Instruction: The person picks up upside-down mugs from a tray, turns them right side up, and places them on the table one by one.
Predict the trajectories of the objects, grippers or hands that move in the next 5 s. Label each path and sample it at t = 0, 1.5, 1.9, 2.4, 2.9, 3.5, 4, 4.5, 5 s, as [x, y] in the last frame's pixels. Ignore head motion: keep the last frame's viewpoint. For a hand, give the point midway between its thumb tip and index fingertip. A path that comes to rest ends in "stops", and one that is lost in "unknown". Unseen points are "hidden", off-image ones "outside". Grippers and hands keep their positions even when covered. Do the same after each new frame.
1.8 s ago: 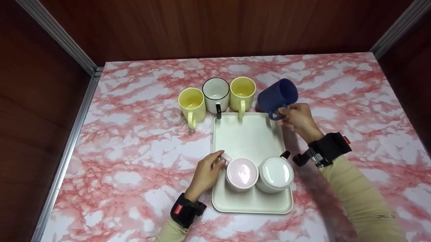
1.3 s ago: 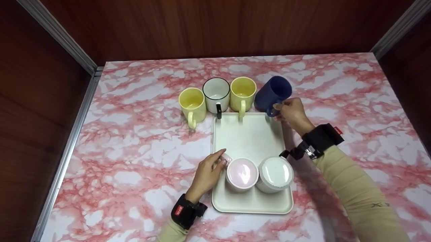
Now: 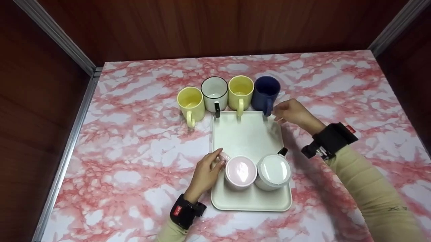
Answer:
white ribbed mug with black handle: [273, 172] [273, 172] [273, 172] [274, 173] [275, 172] [282, 158] [275, 146] [272, 139] [278, 134]
left hand: [226, 152] [223, 155] [221, 155] [221, 156] [217, 153] [215, 151] [234, 158] [265, 173] [280, 159]
right hand: [276, 111] [284, 153] [283, 155] [285, 156] [289, 154] [306, 149] [300, 155] [290, 159] [293, 153]

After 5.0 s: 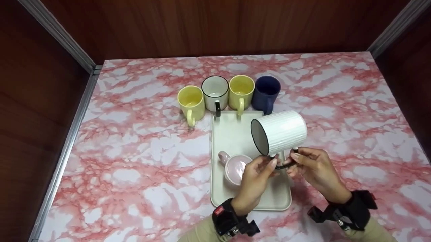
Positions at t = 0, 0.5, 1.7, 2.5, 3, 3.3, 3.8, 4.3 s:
white ribbed mug with black handle: [279, 133] [282, 131] [298, 123] [298, 116] [298, 112] [298, 112] [296, 105] [294, 97]
left hand: [280, 158] [287, 152] [308, 141] [307, 132] [309, 126] [307, 126] [304, 121] [306, 116]
right hand: [293, 153] [296, 150] [309, 140] [321, 141] stops

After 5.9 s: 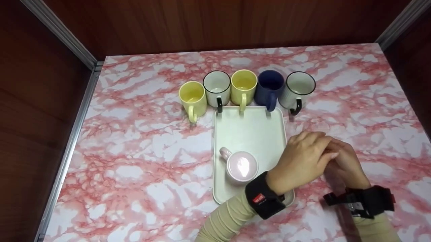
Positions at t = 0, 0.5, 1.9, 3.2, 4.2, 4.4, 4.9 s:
pink mug: [241, 168] [241, 168] [245, 169] [253, 151] [258, 143] [258, 142] [261, 146]
left hand: [336, 144] [285, 148] [232, 158] [236, 156] [252, 158] [253, 158] [257, 160]

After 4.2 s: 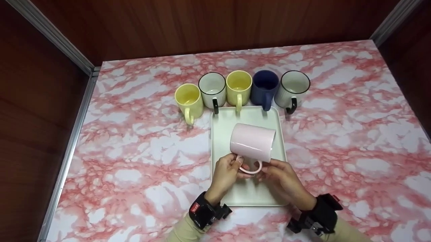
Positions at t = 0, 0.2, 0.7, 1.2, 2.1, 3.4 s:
pink mug: [253, 143] [252, 142] [256, 146] [262, 144] [314, 129] [320, 95]
left hand: [248, 158] [249, 158] [254, 160] [260, 160] [243, 153] [242, 155]
right hand: [263, 164] [263, 161] [264, 167] [275, 167] [329, 149] [329, 105]

